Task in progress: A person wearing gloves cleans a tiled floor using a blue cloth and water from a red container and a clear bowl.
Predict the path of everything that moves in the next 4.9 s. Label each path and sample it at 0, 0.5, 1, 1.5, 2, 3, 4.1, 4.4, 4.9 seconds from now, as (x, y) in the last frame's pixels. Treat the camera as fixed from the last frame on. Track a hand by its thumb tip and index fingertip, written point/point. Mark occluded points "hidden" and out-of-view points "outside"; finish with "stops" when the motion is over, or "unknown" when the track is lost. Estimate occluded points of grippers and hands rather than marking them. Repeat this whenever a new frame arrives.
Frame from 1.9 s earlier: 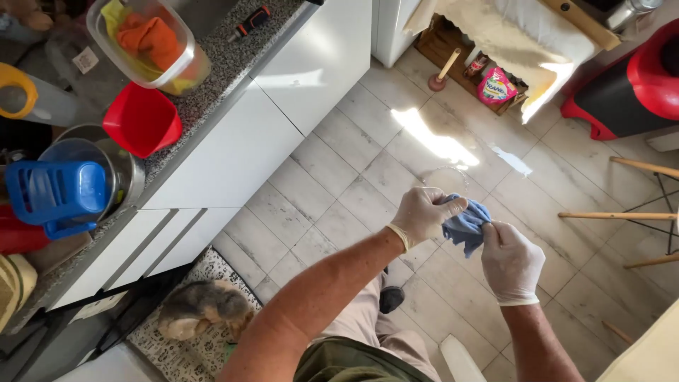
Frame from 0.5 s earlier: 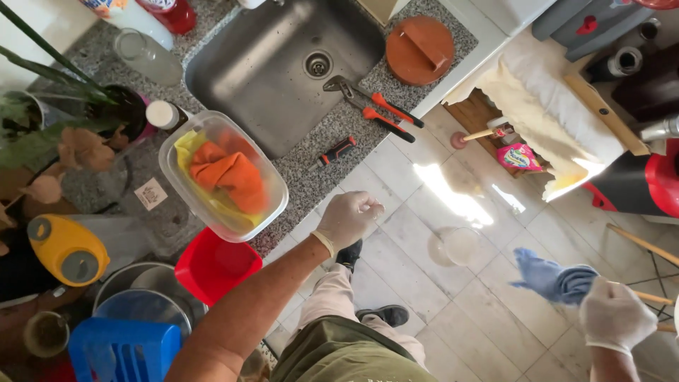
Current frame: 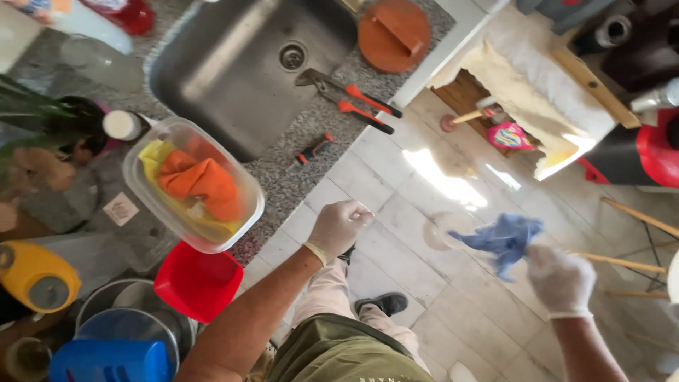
blue cloth: (503, 240) (516, 218) (459, 224) (442, 218) (468, 247) (509, 314) (566, 343) (565, 335) (504, 363)
left hand: (374, 217)/(371, 221) (377, 223)/(372, 229) (425, 246)/(420, 214) (419, 236)/(420, 217) (446, 258)/(456, 255) (514, 332)/(514, 330) (548, 350)/(543, 355) (554, 360)/(543, 362) outside
right hand: (538, 257)/(550, 263) (568, 245)/(553, 243) (500, 227)/(490, 233) (485, 232)/(473, 239) (483, 260)/(474, 261) (496, 334)/(508, 323) (545, 367)/(546, 363) (534, 366)/(542, 357) (465, 363)/(473, 360)

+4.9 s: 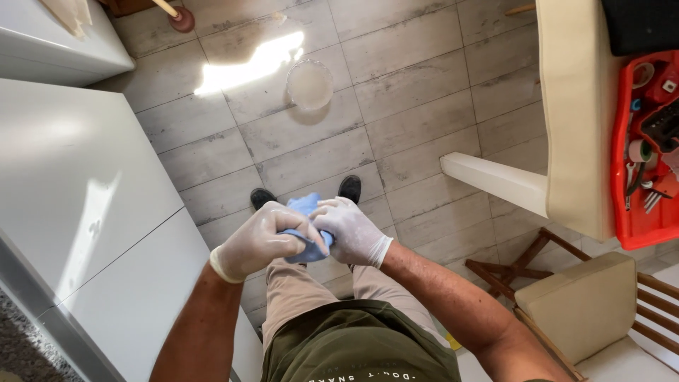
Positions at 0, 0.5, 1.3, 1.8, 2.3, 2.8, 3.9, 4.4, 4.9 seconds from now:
blue cloth: (308, 230) (333, 208) (366, 119) (438, 41) outside outside (472, 5) (457, 4) (458, 4)
left hand: (305, 248)/(289, 253) (292, 210)/(284, 221) (318, 120)/(323, 116) (406, 21)/(402, 25) (442, 2)/outside (373, 68)/(367, 63) (381, 84)/(372, 70) stops
right hand: (326, 240)/(320, 236) (386, 239)/(390, 232) (425, 132)/(419, 132) (489, 46)/(487, 42) (526, 31)/(527, 23) (475, 20)/(482, 14) outside outside (462, 4)/(458, 7)

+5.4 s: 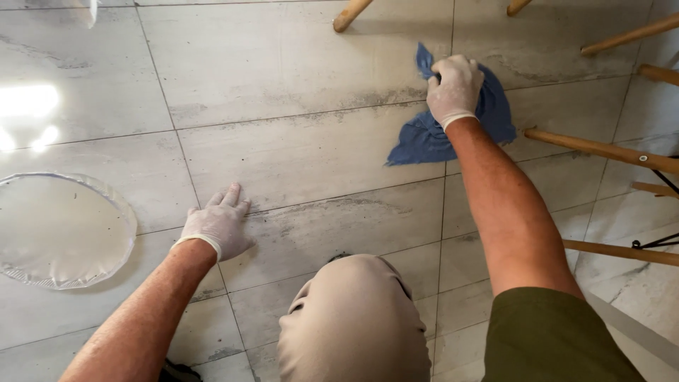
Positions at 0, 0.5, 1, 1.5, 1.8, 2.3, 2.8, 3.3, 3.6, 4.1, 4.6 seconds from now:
blue cloth: (454, 123) (455, 128) (434, 131) (374, 125) (244, 165) (39, 250) (28, 255) (49, 261) (59, 258) (75, 254) (90, 249)
left hand: (257, 239)/(248, 203) (251, 240)/(248, 204) (253, 238)/(248, 203) (272, 215)/(262, 203) (164, 184)/(170, 179) outside/(82, 216) (64, 249)/(63, 212) (110, 262)/(107, 232) (108, 276)/(105, 243) (96, 252)/(86, 249) (83, 240)/(82, 238)
right hand: (430, 81)/(433, 69) (461, 139)/(479, 120) (418, 130)/(463, 116) (374, 138)/(371, 109) (256, 176)/(233, 165) (33, 259)/(4, 261) (48, 281)/outside (36, 269)/outside (46, 256)/(19, 264) (106, 236)/(90, 238) (81, 260)/(92, 240)

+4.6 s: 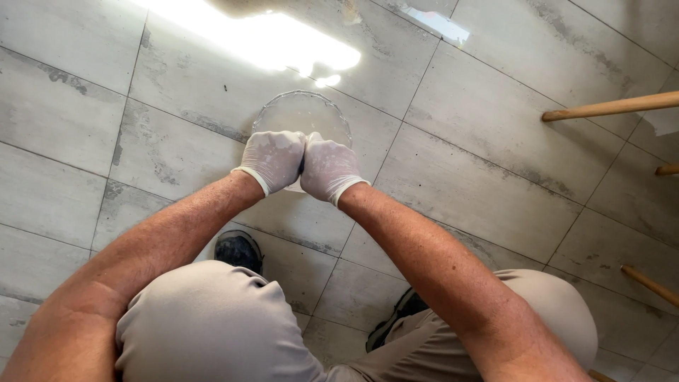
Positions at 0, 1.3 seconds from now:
right hand: (305, 168)/(316, 159) (294, 178)/(306, 163)

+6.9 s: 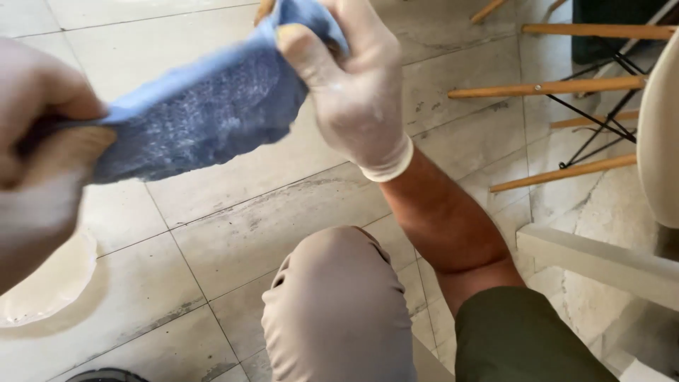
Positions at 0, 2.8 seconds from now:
blue cloth: (207, 106) (379, 43)
left hand: (96, 128)/(91, 112) (262, 70)/(278, 78)

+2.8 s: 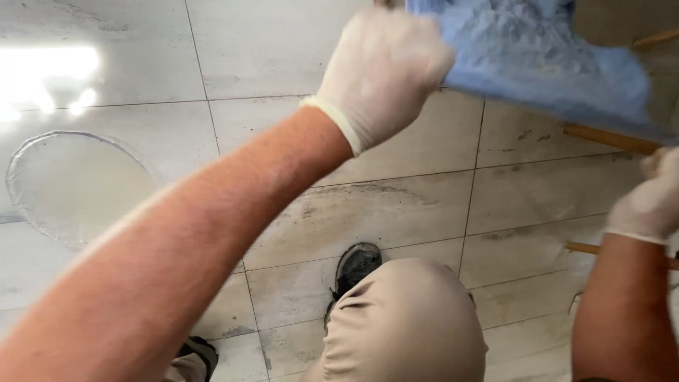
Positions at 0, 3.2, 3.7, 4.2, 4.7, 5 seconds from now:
blue cloth: (536, 58) hidden (454, 77) stops
red square plastic container: hidden hidden hidden outside (280, 150) (271, 141)

